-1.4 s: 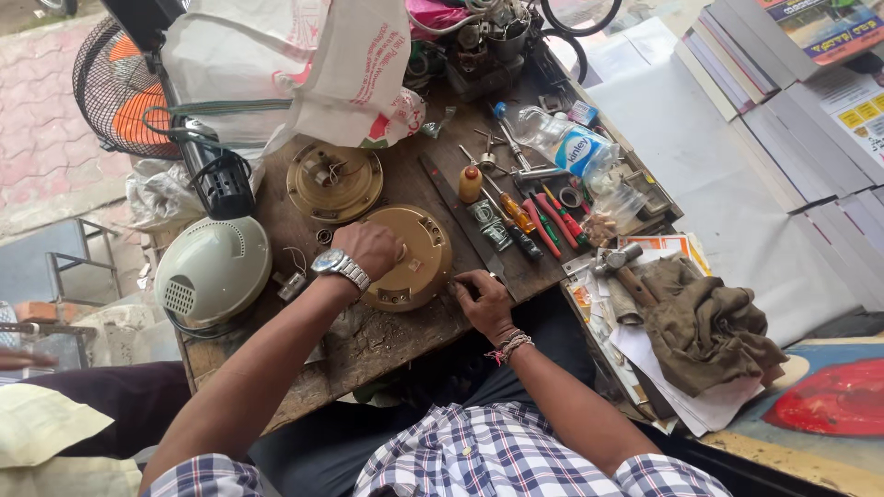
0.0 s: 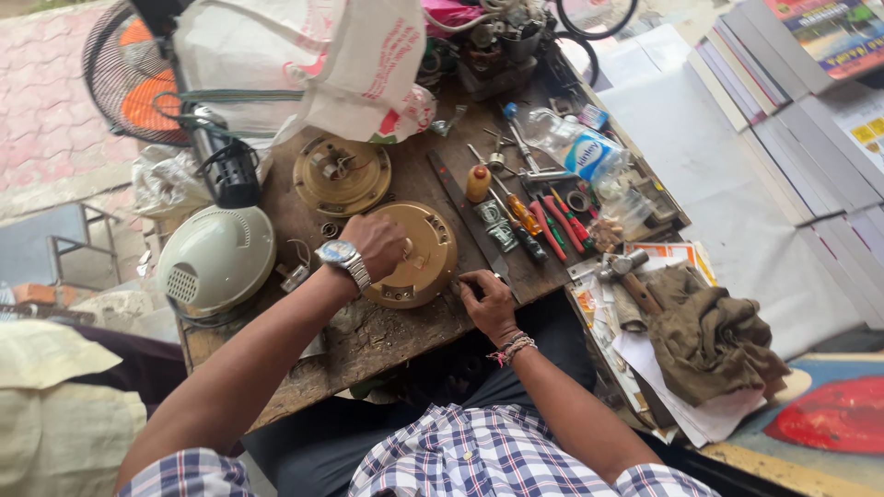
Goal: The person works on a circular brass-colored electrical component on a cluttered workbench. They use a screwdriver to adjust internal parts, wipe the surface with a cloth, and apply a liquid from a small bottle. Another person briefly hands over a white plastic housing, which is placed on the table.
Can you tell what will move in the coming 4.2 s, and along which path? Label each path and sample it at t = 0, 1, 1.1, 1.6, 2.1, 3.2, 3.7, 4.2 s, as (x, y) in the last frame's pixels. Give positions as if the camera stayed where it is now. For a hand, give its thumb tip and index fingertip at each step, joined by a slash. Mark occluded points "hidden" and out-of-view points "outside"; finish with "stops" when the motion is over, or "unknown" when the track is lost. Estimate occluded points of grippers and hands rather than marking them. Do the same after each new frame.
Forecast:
small white capacitor with wires: (294, 277) (294, 277) (294, 277) (294, 277) (312, 265) (459, 246) (429, 236) (411, 234)
left hand: (402, 242)/(390, 245) (80, 292)/(171, 202) (46, 313)/(158, 212) (301, 274)/(280, 257) (322, 277)/(303, 263) (414, 235)/(399, 237) (406, 242)/(397, 234) (411, 251)/(394, 229)
right hand: (457, 277)/(458, 272) (462, 282)/(463, 275) (462, 282)/(463, 276) (464, 279)/(465, 271) (464, 278)/(466, 273) (464, 250)/(467, 236) (428, 238)/(432, 224) (413, 238)/(419, 221)

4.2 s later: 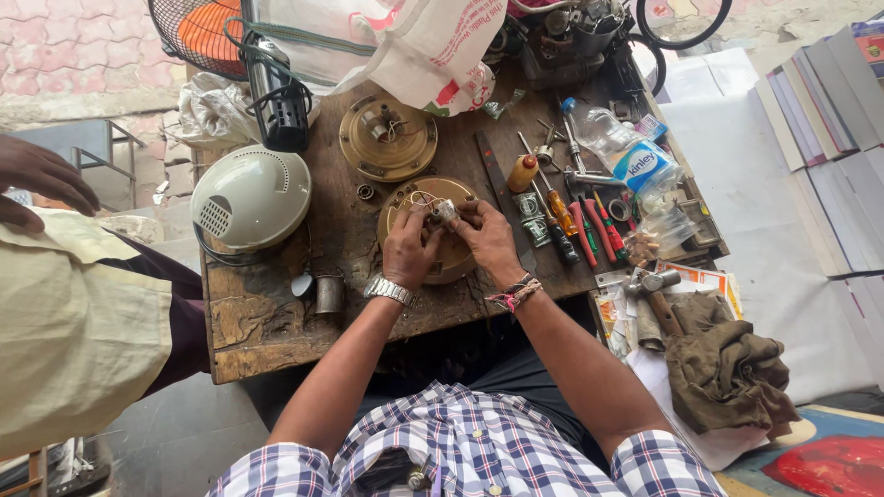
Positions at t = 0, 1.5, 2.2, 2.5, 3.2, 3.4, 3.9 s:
black-handled screwdriver: (554, 226) (554, 226) (554, 226) (569, 241) (483, 277) stops
right hand: (447, 216)/(455, 200) (550, 256)/(567, 227) (556, 250)/(571, 221) (571, 267)/(579, 247) (494, 310)/(503, 285) stops

